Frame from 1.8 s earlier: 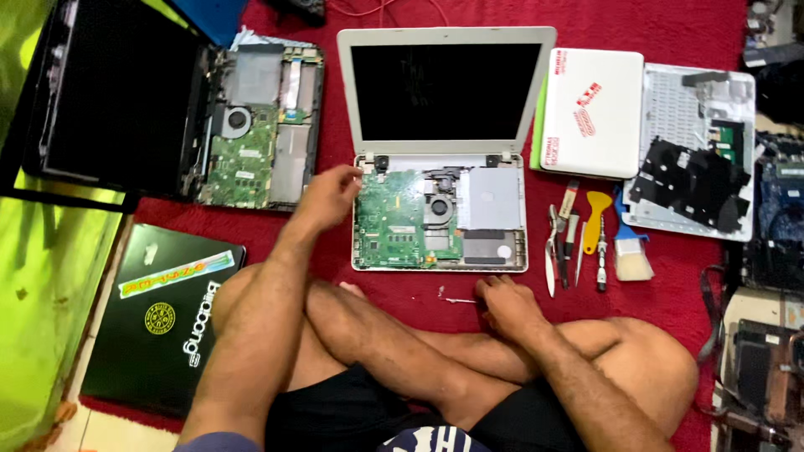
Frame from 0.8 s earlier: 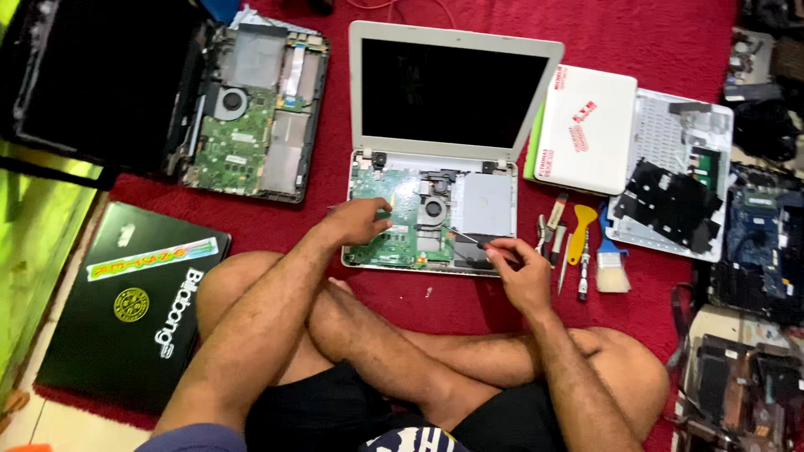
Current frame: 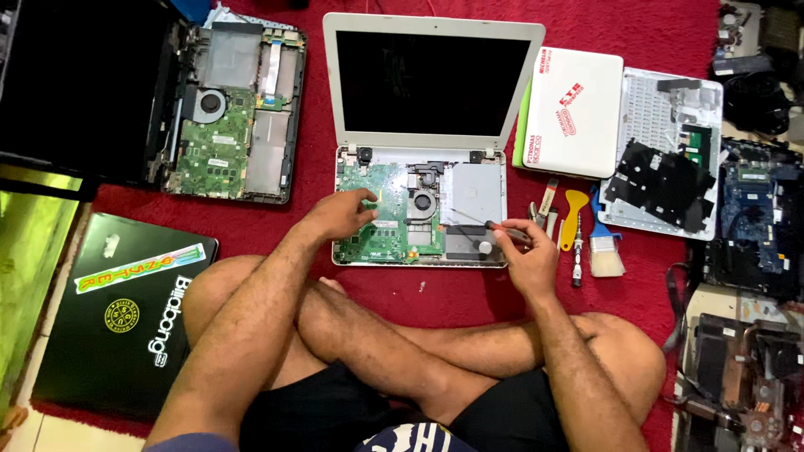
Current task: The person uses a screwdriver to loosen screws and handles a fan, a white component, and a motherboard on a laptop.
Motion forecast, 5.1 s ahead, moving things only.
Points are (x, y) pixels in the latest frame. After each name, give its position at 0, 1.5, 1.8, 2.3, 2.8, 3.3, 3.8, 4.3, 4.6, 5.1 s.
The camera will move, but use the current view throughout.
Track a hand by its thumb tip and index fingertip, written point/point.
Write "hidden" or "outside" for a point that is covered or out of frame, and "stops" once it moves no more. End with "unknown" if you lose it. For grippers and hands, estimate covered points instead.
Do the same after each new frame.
dark-handled precision screwdriver: (495, 227) (508, 223) (493, 205) (468, 194) (464, 192) (459, 188) (456, 188) (448, 190) (443, 188) (433, 181)
right hand: (496, 233)/(504, 223) (509, 225)/(513, 219) (493, 207)/(495, 201) (467, 195)/(469, 192) (464, 194)/(464, 190) (458, 188)/(458, 184) (455, 190)/(456, 189) (451, 188)/(465, 192) (447, 196)/(450, 188) (441, 190)/(445, 183)

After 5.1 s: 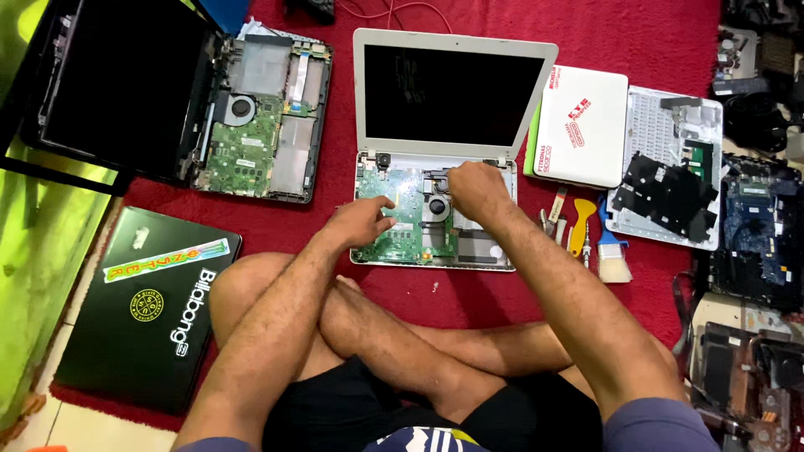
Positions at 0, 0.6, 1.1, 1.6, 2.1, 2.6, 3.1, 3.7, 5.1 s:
dark-handled precision screwdriver: (450, 186) (469, 187) (465, 187) (469, 187) (472, 185) (509, 177) (515, 219) (530, 217) (435, 204)
left hand: (391, 223)/(391, 209) (398, 214)/(399, 203) (397, 212)/(399, 201) (398, 212)/(399, 202) (401, 208)/(405, 201) (378, 174)/(373, 184) (342, 190)/(337, 199) (356, 191)/(352, 186) (396, 206)/(399, 205)
right hand: (458, 195)/(461, 188) (462, 195)/(471, 177) (468, 186)/(468, 182) (465, 194)/(464, 179) (469, 191)/(470, 180) (514, 159)/(510, 168) (487, 228)/(515, 221) (496, 226)/(528, 216) (424, 215)/(442, 216)

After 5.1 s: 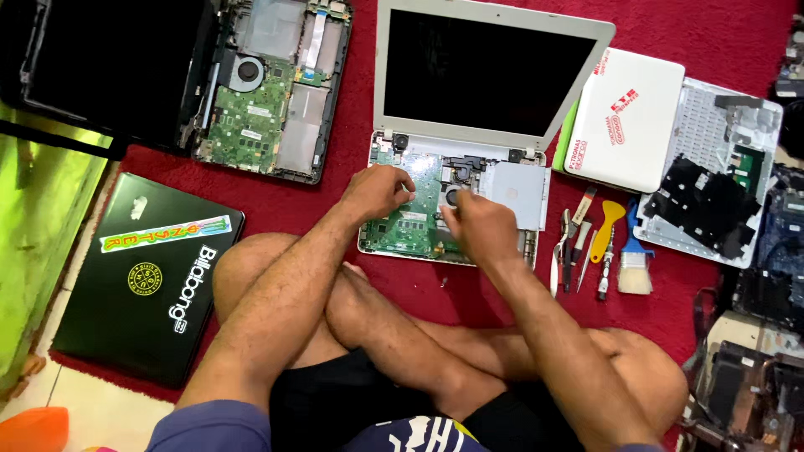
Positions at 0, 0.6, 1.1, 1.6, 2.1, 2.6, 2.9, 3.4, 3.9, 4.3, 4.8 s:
dark-handled precision screwdriver: (452, 198) (457, 177) (455, 181) (455, 184) (456, 180) (449, 201) (465, 197) (482, 177) (481, 176) (465, 153) (463, 150)
left hand: (409, 195)/(413, 193) (407, 202)/(411, 198) (411, 201)/(415, 198) (412, 205)/(415, 203) (412, 208)/(415, 206) (415, 215)/(419, 211) (424, 208)/(424, 207) (369, 166)/(365, 167) (349, 160)/(343, 168) (345, 170)/(339, 171) (344, 144)/(349, 145)
right hand: (440, 210)/(459, 212) (445, 226)/(448, 198) (445, 212)/(449, 209) (447, 213)/(443, 206) (441, 226)/(449, 208) (452, 212)/(447, 205) (467, 198)/(465, 190) (478, 174)/(482, 175) (475, 173)/(480, 173) (463, 170)/(464, 171) (462, 169)/(462, 158)

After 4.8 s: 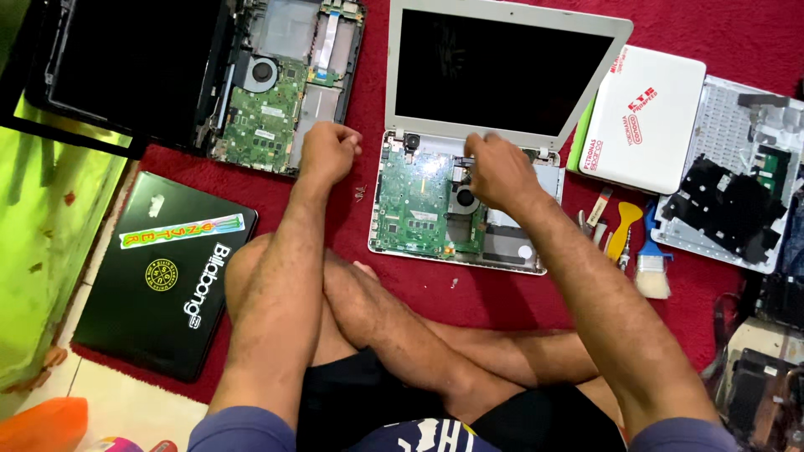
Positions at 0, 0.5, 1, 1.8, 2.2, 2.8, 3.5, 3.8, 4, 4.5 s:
dark-handled precision screwdriver: (474, 149) (474, 150) (475, 151) (483, 166) (481, 170) (495, 168) (500, 175) (488, 173) (483, 153) (478, 150)
left hand: (354, 144)/(359, 145) (406, 163)/(414, 160) (415, 177)/(420, 174) (428, 196)/(439, 181) (449, 199)/(454, 178) (452, 185)/(446, 187) (360, 155)/(353, 157) (350, 170)/(349, 172) (360, 177)/(350, 173) (363, 176)/(352, 170)
right hand: (473, 169)/(473, 158) (478, 171)/(473, 161) (478, 178)/(475, 160) (481, 171)/(478, 169) (482, 170)/(480, 168) (491, 171)/(490, 167) (496, 178)/(496, 176) (489, 179)/(494, 180) (481, 176)/(479, 175) (477, 168)/(485, 159)

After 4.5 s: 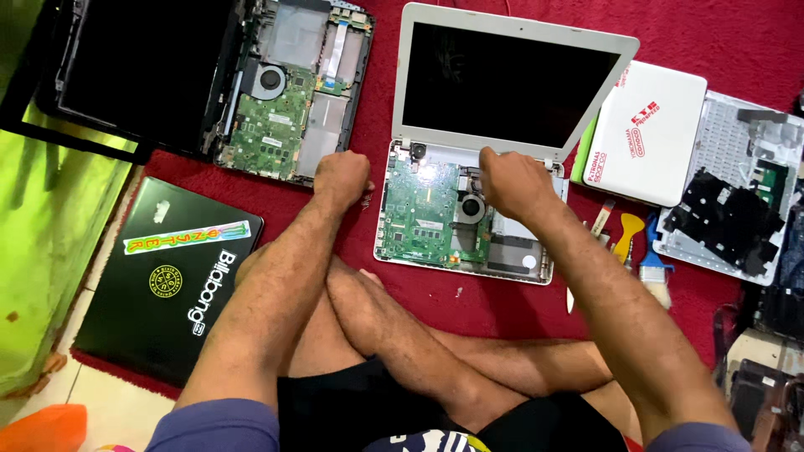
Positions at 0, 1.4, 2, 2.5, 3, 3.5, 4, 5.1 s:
dark-handled precision screwdriver: (485, 161) (496, 181) (495, 174) (497, 181) (497, 184) (494, 181) (491, 172) (483, 184)
left hand: (369, 184)/(358, 178) (402, 175)/(399, 175) (405, 180)/(405, 179) (414, 190)/(418, 187) (411, 187)/(414, 185) (408, 188)/(412, 185) stops
right hand: (484, 178)/(491, 170) (489, 196)/(495, 175) (493, 188)/(492, 179) (496, 189)/(496, 183) (497, 188)/(498, 185) (496, 187)/(497, 183) (489, 190)/(495, 177) (481, 185)/(483, 179)

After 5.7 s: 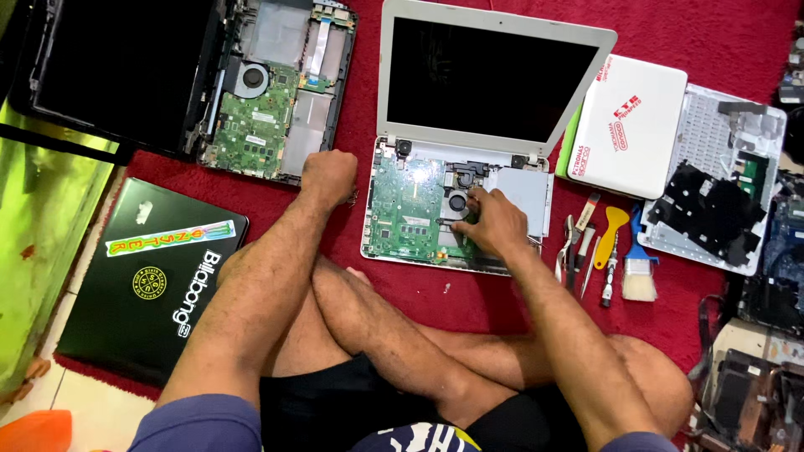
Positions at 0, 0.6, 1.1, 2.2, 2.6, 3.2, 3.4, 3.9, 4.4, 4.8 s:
dark-handled precision screwdriver: (477, 211) (482, 206) (480, 207) (536, 193) (570, 209) (457, 182) (457, 182) (467, 185) (474, 183) (476, 186)
laptop cooling fan: (457, 202) (461, 200) (461, 199) (508, 192) (544, 206) stops
left hand: (351, 183)/(342, 176) (362, 183)/(350, 175) (366, 180)/(360, 174) (373, 178)/(369, 175) (373, 176)/(371, 173) (373, 178)/(367, 173) (376, 177)/(372, 174) (428, 189)/(430, 185) (451, 186)/(449, 189) (448, 183)/(448, 189)
right hand: (455, 228)/(469, 198) (457, 222)/(474, 194) (461, 220)/(474, 193) (516, 195)/(516, 188) (552, 214)/(559, 199) (448, 193)/(451, 174) (451, 191)/(453, 174) (452, 199)/(452, 175) (459, 191)/(465, 184) (465, 189)/(464, 183)

